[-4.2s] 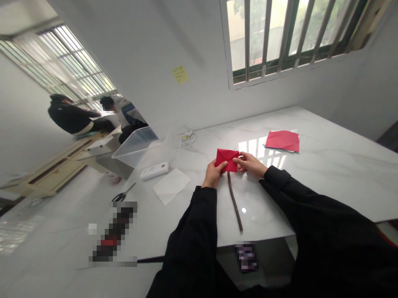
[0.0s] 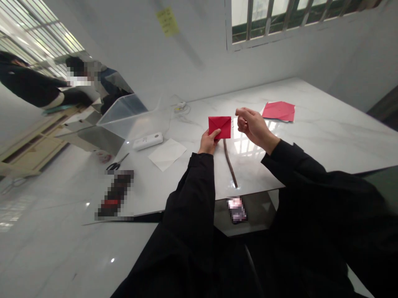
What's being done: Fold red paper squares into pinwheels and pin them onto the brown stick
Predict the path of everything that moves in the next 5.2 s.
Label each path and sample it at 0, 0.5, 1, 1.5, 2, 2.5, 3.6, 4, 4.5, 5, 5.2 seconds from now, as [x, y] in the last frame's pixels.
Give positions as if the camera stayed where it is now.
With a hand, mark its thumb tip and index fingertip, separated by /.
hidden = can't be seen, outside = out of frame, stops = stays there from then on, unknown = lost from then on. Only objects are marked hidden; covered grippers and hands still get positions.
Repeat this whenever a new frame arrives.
right hand: [236, 112]/[238, 120] [229, 125]/[230, 128] [225, 131]/[228, 137] [225, 130]/[229, 136] [230, 122]/[227, 125] [226, 127]/[227, 129] [234, 127]/[233, 128] [232, 129]/[231, 129] [232, 123]/[234, 125] stops

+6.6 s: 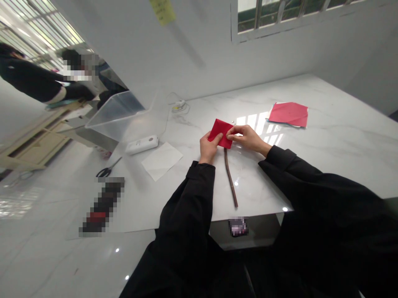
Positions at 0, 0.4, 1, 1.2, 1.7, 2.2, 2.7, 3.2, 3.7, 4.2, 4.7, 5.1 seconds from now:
right hand: [227, 137]/[228, 138] [228, 136]/[228, 137] [227, 135]/[227, 136] [227, 134]/[227, 136] [228, 135]/[227, 135] [228, 133]/[228, 134] [228, 134]/[229, 123] [229, 134]/[229, 128] [230, 135]/[229, 130] [230, 135]/[229, 131] [228, 135]/[229, 131] [228, 130]/[228, 128]

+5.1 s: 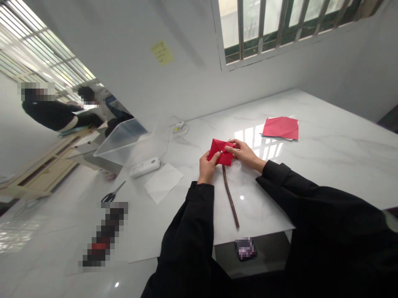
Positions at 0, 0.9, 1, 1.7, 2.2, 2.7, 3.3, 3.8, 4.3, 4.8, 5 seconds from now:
folded red paper pinwheel: [221, 152] [232, 143] [229, 145] [228, 148] [228, 149] [224, 151] [225, 148] [228, 148] [228, 146] [209, 154] [210, 153]
brown stick: [229, 196] [218, 192] [217, 151] [208, 173] [211, 176] [211, 173] [219, 174] [215, 178] [205, 188] stops
small silver pin: [222, 151] hidden hidden hidden hidden hidden hidden hidden hidden [209, 153] [210, 152]
left hand: [220, 152]/[219, 150] [220, 157]/[220, 148] [220, 154]/[220, 147] [218, 147]/[221, 145] [222, 151]/[225, 148] [220, 149]/[224, 146] [223, 150]/[225, 145] [222, 150]/[222, 150] [220, 161]/[223, 164] [209, 191]/[219, 193] [209, 191]/[218, 196]
right hand: [225, 148]/[226, 145] [232, 143]/[229, 143] [230, 144]/[227, 146] [227, 146]/[228, 150] [226, 147]/[228, 149] [226, 150]/[226, 150] [226, 148]/[224, 149] [227, 148]/[227, 151] [227, 145]/[227, 149] [224, 154]/[226, 150] [233, 159]/[237, 149]

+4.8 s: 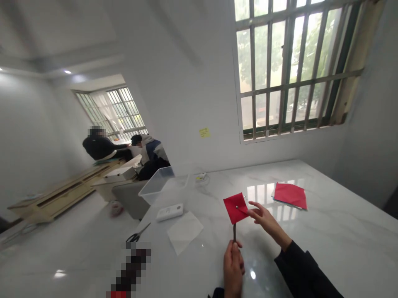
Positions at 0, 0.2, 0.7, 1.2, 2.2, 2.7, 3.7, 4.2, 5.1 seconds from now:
folded red paper pinwheel: [236, 208] [238, 207] [239, 207] [240, 207] [242, 205] [243, 205] [241, 205] [235, 202] [234, 189]
brown stick: [234, 238] [236, 239] [236, 240] [237, 238] [240, 241] [240, 239] [239, 238] [238, 248] [249, 230]
small silver pin: [237, 207] [238, 206] [239, 206] [240, 205] [243, 205] [243, 205] [241, 205] [235, 202] [234, 189]
left hand: [237, 242]/[244, 249] [238, 242]/[243, 251] [239, 243]/[244, 251] [240, 242]/[243, 250] [243, 241]/[246, 248] [242, 241]/[246, 248] [241, 240]/[246, 247] [237, 235]/[243, 242] [240, 213]/[245, 210]
right hand: [249, 210]/[249, 205] [257, 216]/[258, 207] [254, 222]/[254, 223] [262, 219]/[261, 232] [263, 209]/[261, 208] [260, 214]/[263, 235] [257, 204]/[258, 214] [259, 226]/[263, 244] [254, 243]/[257, 250]

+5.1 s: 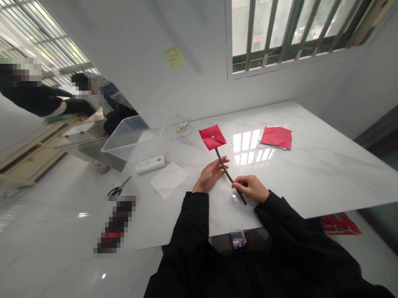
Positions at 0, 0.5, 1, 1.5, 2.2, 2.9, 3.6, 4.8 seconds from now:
folded red paper pinwheel: [213, 137] [215, 135] [191, 161] [197, 155] [204, 157] [202, 156] [218, 160] [223, 152]
brown stick: [228, 175] [229, 172] [223, 185] [226, 183] [232, 188] [223, 198] [230, 203] [226, 199]
small silver pin: [213, 137] [216, 135] [190, 160] [197, 154] [204, 156] [202, 156] [218, 160] [224, 152]
left hand: [219, 161]/[225, 158] [208, 159]/[208, 153] [198, 158]/[197, 152] [196, 159]/[197, 155] [202, 157]/[203, 154] [200, 157]/[199, 160] [218, 160]/[218, 158] [218, 157]/[212, 149]
right hand: [233, 185]/[234, 190] [234, 184]/[236, 189] [233, 193]/[236, 197] [233, 189]/[236, 194] [231, 174]/[230, 172] [234, 158]/[227, 158] [222, 160]/[219, 157] [227, 153]/[226, 150]

